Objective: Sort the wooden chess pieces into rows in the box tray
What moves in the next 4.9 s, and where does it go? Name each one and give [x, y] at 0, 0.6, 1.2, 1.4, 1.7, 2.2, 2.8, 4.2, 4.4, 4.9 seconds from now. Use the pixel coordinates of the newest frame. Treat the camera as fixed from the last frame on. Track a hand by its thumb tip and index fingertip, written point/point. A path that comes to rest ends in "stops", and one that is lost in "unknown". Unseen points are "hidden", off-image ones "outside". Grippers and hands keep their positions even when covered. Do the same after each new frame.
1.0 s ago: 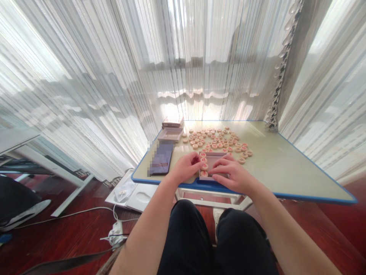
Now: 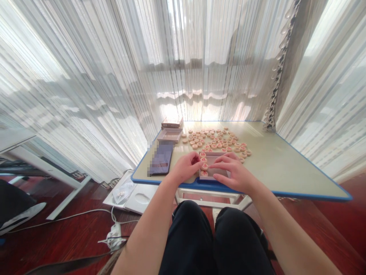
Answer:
left hand: [203, 164]/[199, 165] [203, 164]/[200, 165] [203, 163]/[200, 163] [202, 161]/[199, 163] [201, 160]/[198, 160] [200, 159]/[196, 160] [199, 159]/[196, 160] [214, 129]/[210, 134] [209, 134]/[207, 137] [201, 140]/[205, 138]
right hand: [214, 176]/[208, 170] [213, 177]/[207, 168] [215, 174]/[210, 163] [220, 165]/[216, 155] [229, 157]/[225, 151] [229, 157]/[223, 154] [228, 158]/[223, 158] [225, 135]/[222, 129] [225, 139]/[222, 139] [223, 140]/[219, 140]

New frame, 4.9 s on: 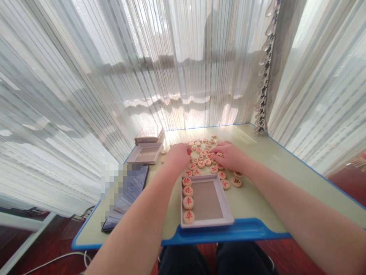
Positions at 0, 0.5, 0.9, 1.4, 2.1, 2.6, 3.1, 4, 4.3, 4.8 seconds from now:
round wooden chess piece with red 馬: [222, 175] [222, 175] [222, 174] [222, 173] [213, 157] [212, 149] [212, 146] stops
left hand: [185, 158]/[191, 154] [195, 158]/[202, 157] [197, 159]/[207, 160] [200, 158]/[207, 159] [207, 155]/[211, 158] [213, 155]/[212, 153] [213, 151]/[211, 146] stops
right hand: [213, 156]/[209, 154] [219, 155]/[215, 156] [224, 176]/[226, 172] [223, 174]/[224, 171] [216, 161]/[214, 159] [215, 155]/[209, 147] [212, 152]/[211, 148] [213, 149]/[210, 144] [214, 149]/[211, 142] [212, 152]/[211, 145]

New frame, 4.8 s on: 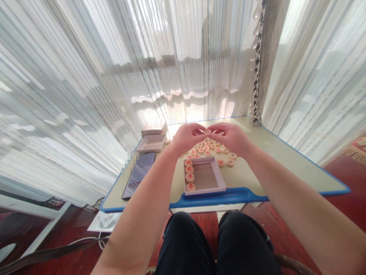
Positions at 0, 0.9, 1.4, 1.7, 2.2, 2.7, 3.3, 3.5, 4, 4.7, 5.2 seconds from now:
round wooden chess piece with red 馬: [207, 132] [196, 190] [191, 188] stops
left hand: [208, 137]/[206, 132] [181, 184]/[182, 173] [188, 189]/[188, 184] [190, 190]/[190, 187] [184, 188]/[188, 184] [183, 187]/[188, 185] [182, 188]/[188, 184] [182, 188]/[188, 184] [183, 187]/[188, 184] [195, 127]/[197, 124] [198, 138]/[199, 140]
right hand: [207, 136]/[207, 132] [197, 192]/[196, 184] [194, 197]/[190, 188] [194, 195]/[190, 188] [197, 195]/[192, 192] [197, 196]/[192, 193] [199, 195]/[196, 194] [199, 196]/[195, 193] [202, 198]/[196, 194] [206, 131]/[201, 126] [208, 146]/[204, 147]

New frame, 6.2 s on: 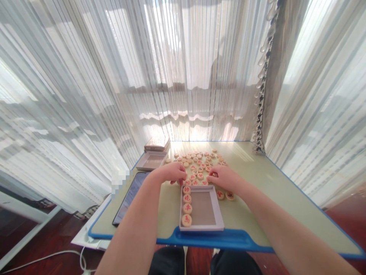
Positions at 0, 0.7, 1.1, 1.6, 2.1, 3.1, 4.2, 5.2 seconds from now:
round wooden chess piece with red character: [210, 182] [211, 178] [214, 170] [200, 198] [197, 197] [195, 195] stops
left hand: [186, 179]/[184, 181] [186, 162]/[187, 165] [187, 165]/[187, 168] [189, 172]/[188, 177] [187, 173]/[187, 178] [189, 178]/[188, 184] [191, 170]/[196, 178] [185, 165]/[192, 155]
right hand: [209, 177]/[212, 179] [214, 179]/[208, 178] [212, 173]/[213, 171] [202, 199]/[202, 200] [199, 199]/[199, 198] [201, 196]/[198, 198] [205, 187]/[203, 191] [213, 166]/[211, 164]

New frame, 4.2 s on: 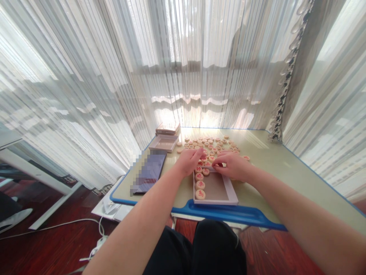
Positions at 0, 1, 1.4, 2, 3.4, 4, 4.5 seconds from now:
round wooden chess piece with red 士: hidden hidden [218, 153] [216, 151] [215, 148] [216, 145] [221, 145]
left hand: [203, 149]/[206, 159] [198, 143]/[203, 136] [209, 141]/[212, 141] [217, 151]/[217, 151] [218, 151]/[215, 149] [219, 152]/[218, 152] [222, 150]/[220, 143]
right hand: [216, 167]/[213, 171] [224, 149]/[222, 147] [221, 152]/[220, 152] [218, 153]/[220, 151] [218, 151]/[215, 146] [218, 147]/[217, 146] [222, 144]/[222, 143]

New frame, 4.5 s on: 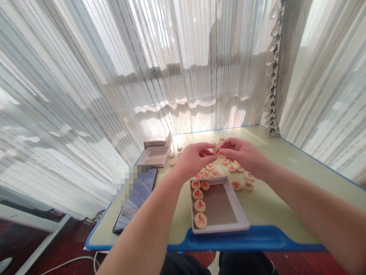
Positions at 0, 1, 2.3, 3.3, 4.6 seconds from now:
round wooden chess piece with red 士: [217, 150] [204, 179] [204, 182] stops
left hand: [218, 158]/[216, 149] [204, 179]/[206, 180] [209, 146]/[212, 144] [199, 157]/[209, 155] [192, 152]/[200, 149]
right hand: [218, 151]/[218, 149] [210, 187]/[204, 182] [223, 156]/[220, 153] [237, 142]/[237, 148] [209, 143]/[207, 139]

